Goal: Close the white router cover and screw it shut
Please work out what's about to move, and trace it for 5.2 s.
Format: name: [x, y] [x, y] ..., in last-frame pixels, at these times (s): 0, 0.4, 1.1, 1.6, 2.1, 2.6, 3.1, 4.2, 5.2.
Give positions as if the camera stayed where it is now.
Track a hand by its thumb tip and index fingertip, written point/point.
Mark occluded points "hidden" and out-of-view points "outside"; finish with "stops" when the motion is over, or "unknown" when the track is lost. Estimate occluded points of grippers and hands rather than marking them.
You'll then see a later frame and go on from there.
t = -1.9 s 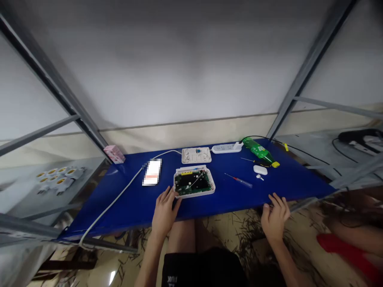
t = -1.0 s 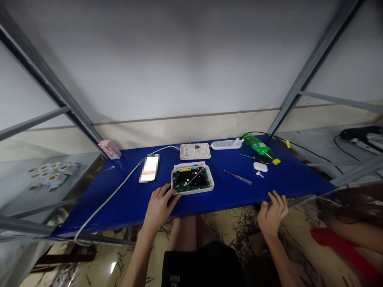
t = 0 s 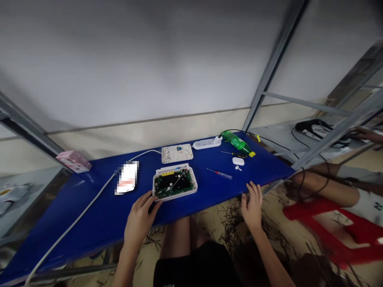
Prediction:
white router cover: [177, 153] [177, 153] [177, 153] [177, 153] [177, 153] [177, 153] [177, 153] [176, 152] [156, 150]
thin fiber cable with blue connector: [181, 174] [181, 174] [182, 172] [178, 159] [169, 159] [171, 159] [174, 161] [184, 150] [184, 148]
left hand: [159, 200]/[158, 197] [157, 200]/[159, 197] [157, 199]/[160, 198] [156, 201]/[162, 195] [160, 158]/[159, 157] [168, 155]/[166, 161] [172, 155]/[170, 163] [172, 162]/[174, 146] [157, 161]/[145, 146]
right hand: [244, 194]/[244, 183] [239, 195]/[240, 179] [181, 167]/[179, 169] [177, 159]/[179, 164] [168, 159]/[169, 161] [168, 162]/[170, 162] [173, 163]/[176, 165] [178, 149]/[177, 150] [179, 148]/[179, 152]

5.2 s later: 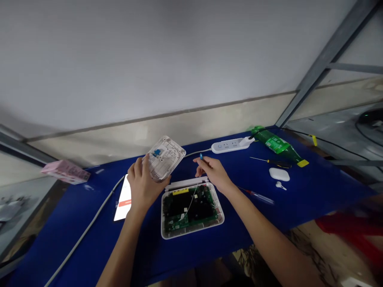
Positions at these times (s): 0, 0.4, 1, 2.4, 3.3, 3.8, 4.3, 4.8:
white router cover: [164, 158] [171, 161] [176, 163] [182, 170] [184, 177] [186, 182] stops
thin fiber cable with blue connector: [202, 159] [194, 162] [198, 158] [185, 163] [190, 165] [194, 168] stops
left hand: [165, 174]/[149, 155] [168, 176]/[155, 156] [173, 178]/[161, 156] [172, 184]/[169, 156] [173, 188]/[178, 162] [177, 192]/[183, 165] [175, 198]/[183, 175] [176, 195]/[179, 178]
right hand: [195, 160]/[194, 163] [193, 164]/[194, 168] [197, 157]/[195, 164] [186, 164]/[184, 165] [197, 160]/[193, 167] [202, 163]/[196, 170] unknown

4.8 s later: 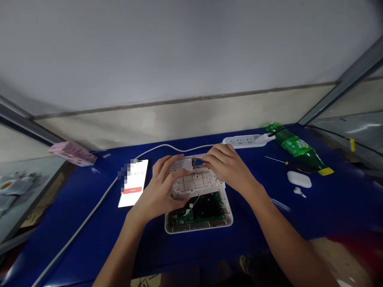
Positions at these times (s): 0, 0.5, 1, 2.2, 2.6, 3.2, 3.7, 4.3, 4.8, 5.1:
white router cover: [194, 178] [193, 176] [193, 180] [195, 173] [191, 190] [190, 192] [196, 202] stops
left hand: [182, 190]/[188, 172] [181, 189]/[184, 171] [180, 194]/[182, 179] [174, 179]/[190, 178] [182, 191]/[188, 197] [148, 197]/[129, 207] [160, 206]/[165, 187] [179, 223]/[178, 187] [173, 225]/[180, 192] [172, 230]/[179, 192]
right hand: [205, 159]/[203, 163] [207, 157]/[204, 162] [207, 161]/[203, 166] [212, 164]/[199, 156] [215, 227]/[186, 185] [208, 230]/[186, 174] [211, 231]/[188, 185] [212, 229]/[188, 187] [215, 227]/[190, 191] [215, 229]/[189, 191]

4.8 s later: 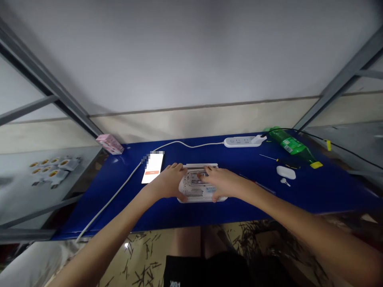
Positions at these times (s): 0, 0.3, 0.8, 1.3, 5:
left hand: [183, 198]/[188, 175] [182, 202]/[188, 176] [184, 202]/[189, 174] [185, 198]/[188, 173] [190, 195]/[182, 170]
right hand: [215, 203]/[196, 177] [215, 206]/[195, 177] [215, 206]/[195, 176] [210, 199]/[199, 177] [265, 176]/[268, 163]

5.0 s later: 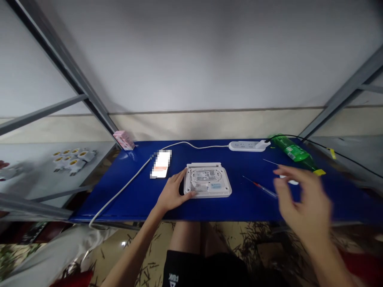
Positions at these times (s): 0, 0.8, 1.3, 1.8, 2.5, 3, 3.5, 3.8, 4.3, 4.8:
red and blue screwdriver: [262, 187] [265, 185] [262, 185] [260, 187] [260, 188] [246, 210] [182, 240] [223, 267] [223, 278] [216, 286]
left hand: [195, 192]/[188, 169] [194, 193]/[189, 168] [192, 190]/[187, 168] [191, 188]/[186, 168] [191, 188]/[187, 168] [201, 215]/[203, 194] [184, 257]/[191, 242] [208, 285]/[213, 261] [205, 284]/[213, 273] outside
right hand: [267, 175]/[270, 164] [264, 187]/[265, 185] [264, 187]/[262, 185] [261, 188]/[258, 186] [260, 190]/[257, 187] [249, 220]/[241, 210] outside/[199, 281] [228, 286]/[223, 262] [231, 282]/[224, 274] outside/[214, 286]

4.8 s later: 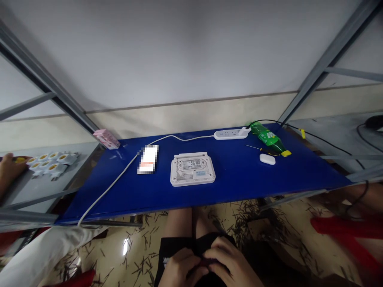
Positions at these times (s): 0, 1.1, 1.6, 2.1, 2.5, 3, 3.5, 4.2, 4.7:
red and blue screwdriver: [205, 260] hidden [220, 249] [242, 161] [239, 161] [242, 158] [241, 158] [233, 157] [194, 155]

